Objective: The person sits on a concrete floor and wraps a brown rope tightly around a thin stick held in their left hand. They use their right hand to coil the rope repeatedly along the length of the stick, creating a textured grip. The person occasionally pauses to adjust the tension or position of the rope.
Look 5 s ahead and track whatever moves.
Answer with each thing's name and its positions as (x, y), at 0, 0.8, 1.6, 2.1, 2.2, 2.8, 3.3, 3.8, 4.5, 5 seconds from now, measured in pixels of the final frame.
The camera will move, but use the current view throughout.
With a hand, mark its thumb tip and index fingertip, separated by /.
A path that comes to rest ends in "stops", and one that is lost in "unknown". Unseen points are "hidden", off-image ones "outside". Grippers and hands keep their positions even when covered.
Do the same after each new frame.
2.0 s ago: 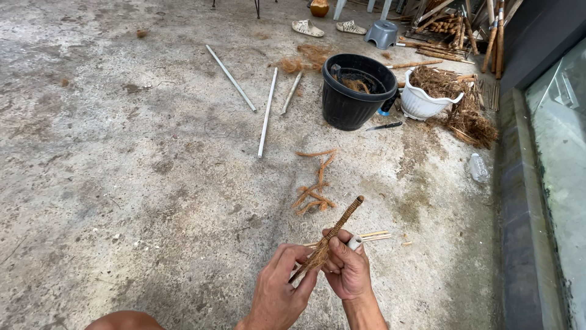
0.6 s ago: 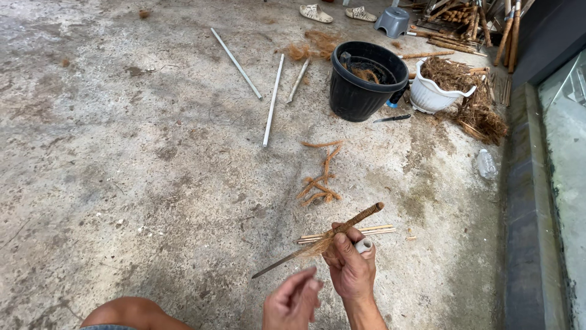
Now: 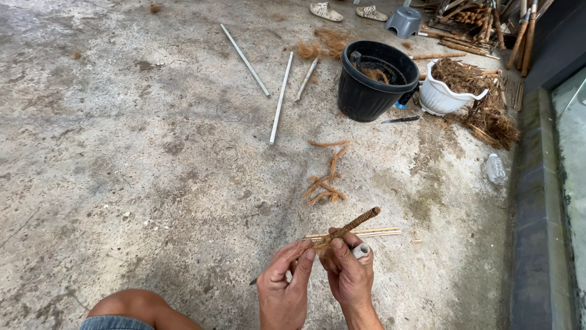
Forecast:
thin stick wrapped in brown fiber: (324, 242) (322, 243) (319, 244) (320, 244) (319, 244) (317, 245) (313, 238) (307, 232) (306, 230) (313, 233)
short white pipe spool with black thread: (360, 252) (355, 251) (350, 243) (351, 246) (351, 245) (349, 244) (346, 241) (345, 245) (338, 251) (350, 249)
left hand: (311, 254)/(310, 245) (315, 263)/(317, 250) (283, 232)/(291, 222) (327, 254)/(328, 250) (326, 253)/(327, 248) (319, 241)/(319, 247) (310, 237)/(313, 240) (307, 237)/(309, 233) (306, 236)/(308, 228) (315, 236)/(308, 214)
right hand: (338, 241)/(331, 233) (334, 242)/(326, 234) (331, 239)/(331, 237) (331, 241)/(325, 236) (331, 241)/(325, 235) (331, 239)/(325, 236) (334, 234)/(326, 228) (328, 235)/(333, 257) (323, 240)/(321, 247) (331, 230)/(326, 222)

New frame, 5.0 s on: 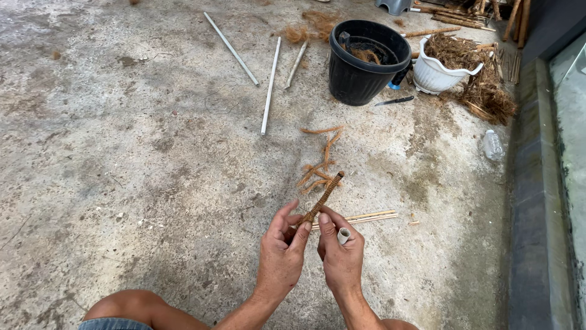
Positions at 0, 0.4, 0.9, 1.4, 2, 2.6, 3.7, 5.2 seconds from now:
thin stick wrapped in brown fiber: (305, 223) (304, 224) (307, 241) (335, 287) (288, 224) (287, 223) (301, 235) (280, 228)
short white pipe spool with black thread: (343, 237) (347, 230) (347, 225) (329, 227) (341, 226) (320, 218) (318, 224) (319, 243)
left hand: (308, 226)/(299, 204) (306, 226)/(307, 210) (300, 230)/(303, 235) (336, 270)/(345, 254) (288, 229)/(276, 202) (288, 231)/(277, 202) (298, 253)/(298, 222) (282, 235)/(259, 203)
right hand: (323, 220)/(318, 211) (337, 214)/(318, 217) (329, 221)/(341, 228) (322, 220)/(322, 238) (335, 217)/(331, 233) (335, 221)/(326, 209) (319, 223)/(319, 209) (304, 258)/(306, 246)

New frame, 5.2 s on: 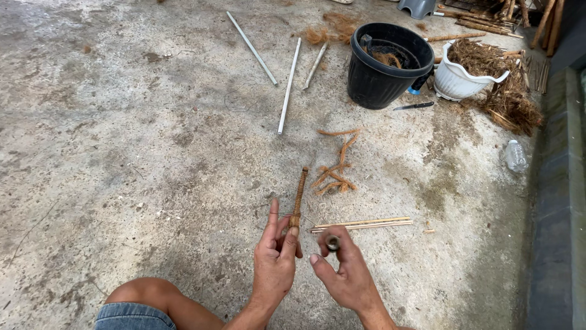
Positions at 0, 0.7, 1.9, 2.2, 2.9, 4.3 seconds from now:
thin stick wrapped in brown fiber: (294, 225) (301, 231) (305, 242) (302, 241) (304, 229) (269, 233)
short white pipe spool with black thread: (332, 243) (365, 260) (343, 252) (341, 250) (334, 263) (302, 240)
left hand: (296, 233)/(274, 200) (302, 238)/(299, 216) (301, 237)/(305, 237) (295, 237)/(303, 221) (304, 233)/(308, 221) (269, 224)/(270, 220)
right hand: (317, 257)/(319, 245) (335, 242)/(345, 245) (322, 243)/(331, 256) (320, 242)/(329, 260) (313, 248)/(331, 274) (299, 245)/(300, 239)

